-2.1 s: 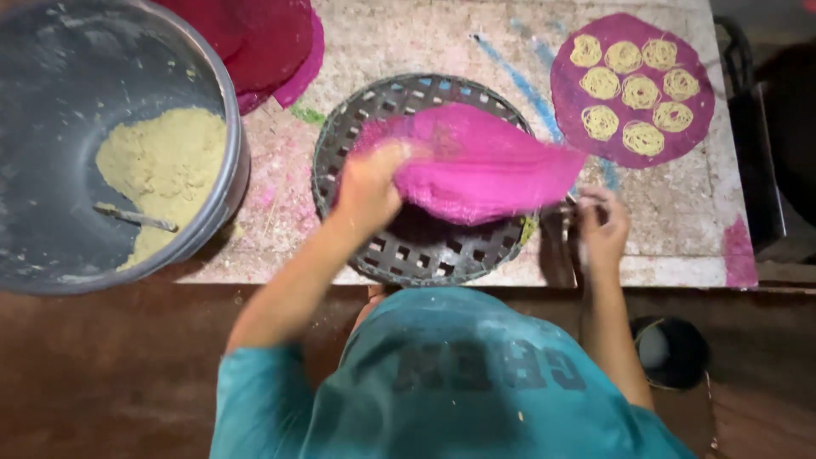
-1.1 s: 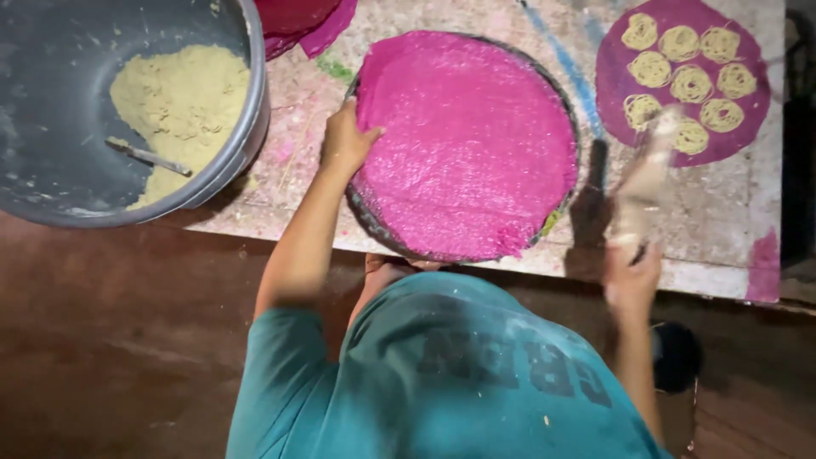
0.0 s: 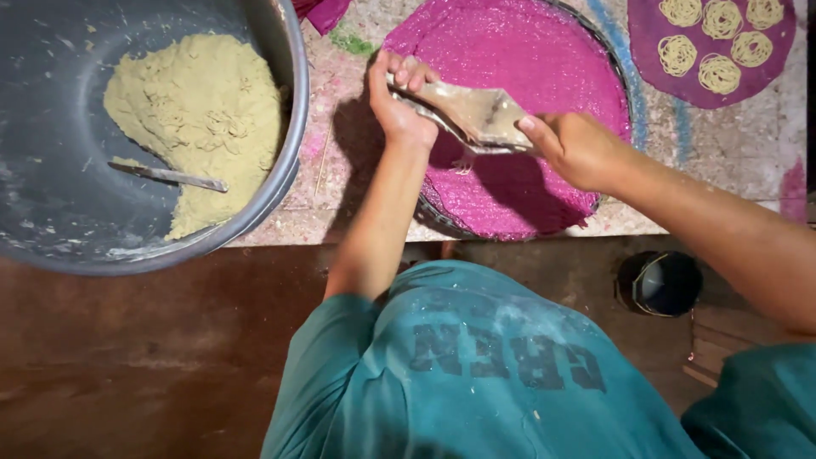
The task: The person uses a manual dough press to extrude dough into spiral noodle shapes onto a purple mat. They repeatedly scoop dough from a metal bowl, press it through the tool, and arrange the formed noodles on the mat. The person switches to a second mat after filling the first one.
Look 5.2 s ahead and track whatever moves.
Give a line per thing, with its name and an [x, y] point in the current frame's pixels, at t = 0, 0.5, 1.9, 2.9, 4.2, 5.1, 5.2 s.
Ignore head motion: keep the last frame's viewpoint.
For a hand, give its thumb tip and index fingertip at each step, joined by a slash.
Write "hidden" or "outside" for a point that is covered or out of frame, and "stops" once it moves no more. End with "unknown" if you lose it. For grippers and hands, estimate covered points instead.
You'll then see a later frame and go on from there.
wooden dough press: [482, 120] [484, 108] [600, 93] [115, 357] outside outside outside
long flat spatula: [170, 176] [170, 176] [170, 176] [170, 176] [174, 79] [124, 60] [64, 56]
small noodle spiral: hidden [454, 157] [430, 171] hidden hidden hidden hidden
left hand: [378, 50]/[388, 71] [378, 37]/[391, 60] [428, 173]/[435, 143] [165, 294]/[180, 278] [31, 214]/[17, 198] [42, 164]/[38, 149] [76, 159]/[70, 143]
right hand: [521, 119]/[536, 152] [533, 104]/[548, 137] [650, 135]/[596, 148] [47, 360]/[75, 327] [216, 78]/[230, 86] [203, 58]/[156, 32] [178, 64]/[96, 24]

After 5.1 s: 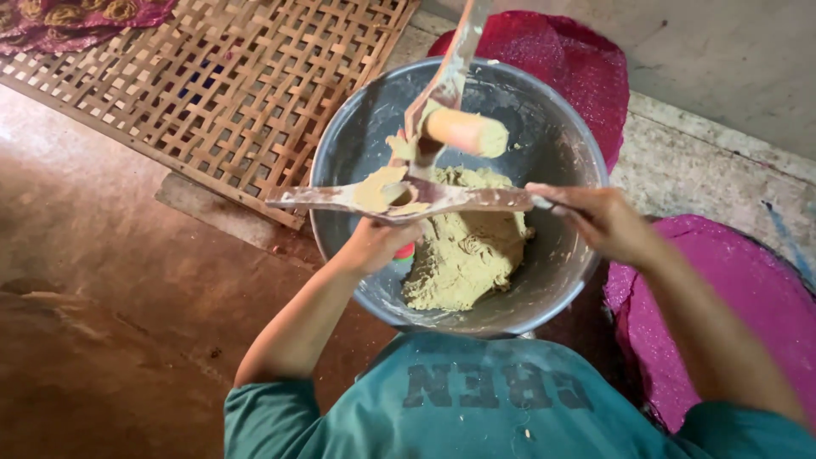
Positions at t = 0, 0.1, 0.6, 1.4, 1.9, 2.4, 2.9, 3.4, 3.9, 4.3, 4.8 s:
wooden dough press: [411, 179] [422, 184] [404, 168] [412, 177] [358, 146] [356, 147] [355, 135] [344, 143] [365, 151] [357, 150] [351, 145]
long flat spatula: [529, 200] [521, 193] [526, 243] [465, 219] [493, 246] [568, 145] stops
large lump of yellow dough: [465, 242] [465, 242] [465, 242] [465, 242] [465, 242] [462, 224] [468, 237] [442, 221] [459, 226] [443, 219] [436, 241]
left hand: [424, 228]/[425, 218] [441, 233]/[441, 222] [430, 201]/[396, 142] [413, 177]/[387, 117] [382, 163]/[349, 120] [378, 159]/[355, 125] [375, 142]/[346, 102] [368, 132]/[336, 94] [380, 140]/[358, 112] [375, 138]/[348, 115] [365, 150]/[345, 121]
right hand: [556, 211]/[536, 187] [549, 212]/[528, 178] [549, 245]/[526, 227] [486, 233]/[470, 206] [528, 247]/[489, 241] [487, 166]/[486, 157] [450, 156]/[442, 170] [462, 290]/[421, 267] [423, 310]/[393, 290] [401, 291]/[373, 268] [414, 233]/[401, 188]

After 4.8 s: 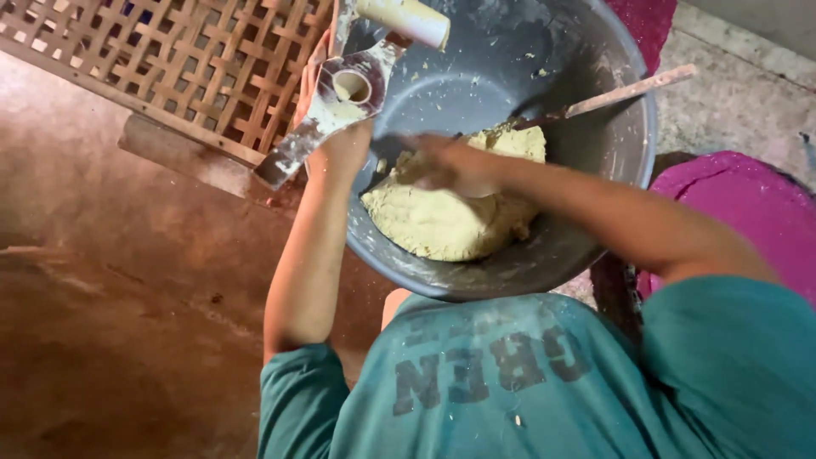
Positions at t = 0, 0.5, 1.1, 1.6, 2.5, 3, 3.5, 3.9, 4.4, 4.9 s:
wooden dough press: [349, 84] [345, 80] [359, 76] [424, 139] [404, 127] [407, 142] [436, 145] [430, 150] [428, 130] [386, 106]
long flat spatula: [615, 97] [468, 170] [478, 254] [528, 147] [493, 151] [530, 156] [537, 151] [528, 169] [489, 142] [421, 99]
large lump of yellow dough: [456, 198] [472, 185] stops
left hand: [366, 89]/[340, 53] [364, 77]/[331, 37] [379, 86]/[340, 37] [436, 176]/[418, 107] [420, 164]/[396, 93] [419, 151]/[412, 103] [452, 176]/[455, 121] [449, 173]/[462, 122] [448, 151]/[444, 87] [387, 101]/[369, 52]
right hand: [424, 184]/[407, 133] [513, 160]/[512, 161] [519, 261]/[483, 249] [557, 146]/[535, 132] [585, 167]/[562, 152] [484, 168]/[475, 160] [485, 177]/[483, 166] [489, 179]/[488, 167] [573, 149]/[557, 137] [500, 152]/[477, 116]

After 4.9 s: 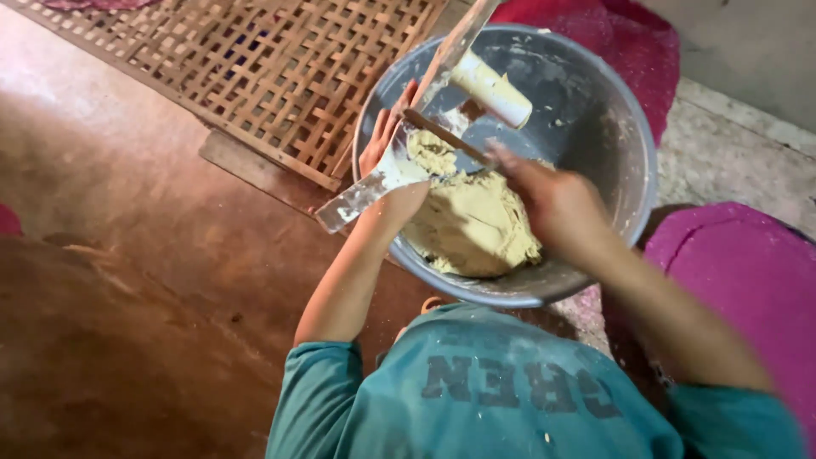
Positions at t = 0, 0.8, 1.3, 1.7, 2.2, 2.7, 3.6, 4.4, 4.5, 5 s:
wooden dough press: [423, 140] [413, 108] [757, 362] outside outside [784, 358] [786, 338] [781, 338] [783, 335] [784, 343]
long flat spatula: [453, 140] [464, 216] [434, 212] stops
left hand: [425, 138]/[416, 96] [440, 151]/[433, 129] [707, 385]/[700, 344] [783, 429]/[796, 410] outside [719, 247]/[747, 256] [724, 222]/[753, 239] [687, 280]/[687, 315] [681, 287]/[667, 292] [745, 249]/[779, 258]
right hand: [516, 189]/[498, 157] [505, 245]/[490, 213] outside outside outside/[788, 449] outside/[781, 449] outside/[803, 441] outside/[809, 413] outside/[802, 399] outside/[783, 423]

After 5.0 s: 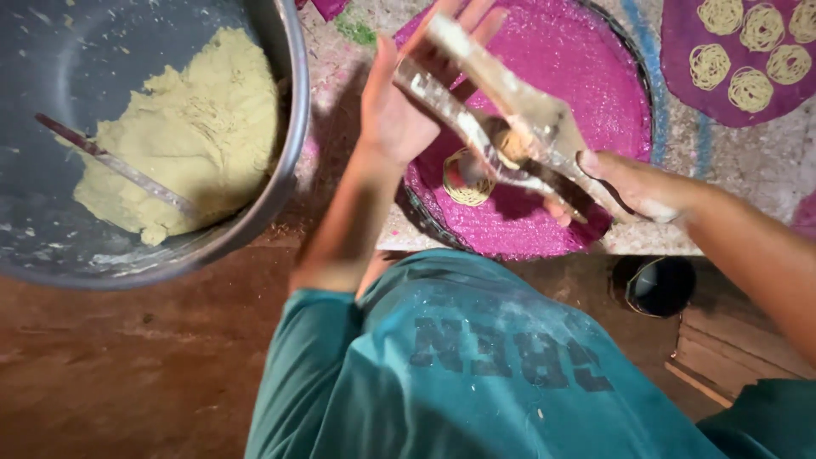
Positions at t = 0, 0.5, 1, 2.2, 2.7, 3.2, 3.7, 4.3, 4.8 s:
pink round mesh mat: [525, 125] [525, 125] [525, 125] [525, 125] [506, 142] [495, 111] [502, 122] stops
dark round woven tray: [523, 128] [523, 128] [523, 128] [523, 128] [505, 142] [495, 111] [500, 121] stops
wooden dough press: [516, 134] [492, 90] [507, 75] [534, 38] [638, 86] [525, 91] [495, 92] [459, 84] [469, 64]
left hand: [410, 50]/[461, 38] outside/[398, 8] outside [442, 91]/[443, 62] [405, 108]/[390, 90] [483, 84]/[472, 65] [356, 48]/outside [326, 4]/[360, 26] outside/[365, 7]
right hand: [598, 158]/[565, 203] [544, 99]/[543, 143] [564, 80]/[563, 128] [581, 71]/[571, 102] [701, 133]/[596, 148] [541, 161]/[504, 166] [565, 121]/[537, 165] [509, 85]/[523, 129] [525, 67]/[533, 107]

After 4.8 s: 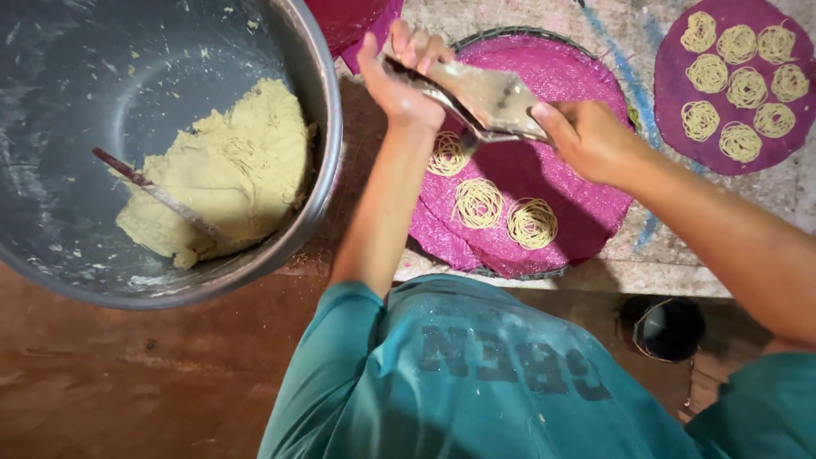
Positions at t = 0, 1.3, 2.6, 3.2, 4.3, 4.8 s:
wooden dough press: [487, 105] [523, 68] [47, 236] outside [50, 223] [10, 222]
long flat spatula: [158, 194] [158, 194] hidden [114, 199] [98, 186] outside
left hand: [369, 33]/[397, 56] [420, 101]/[428, 95] [26, 273]/[70, 265] outside [85, 240]/[8, 180] [64, 234]/outside
right hand: [537, 108]/[544, 143] [565, 101]/[550, 135] [57, 164]/[31, 136] [152, 222]/[168, 204] [122, 186]/[145, 169] outside

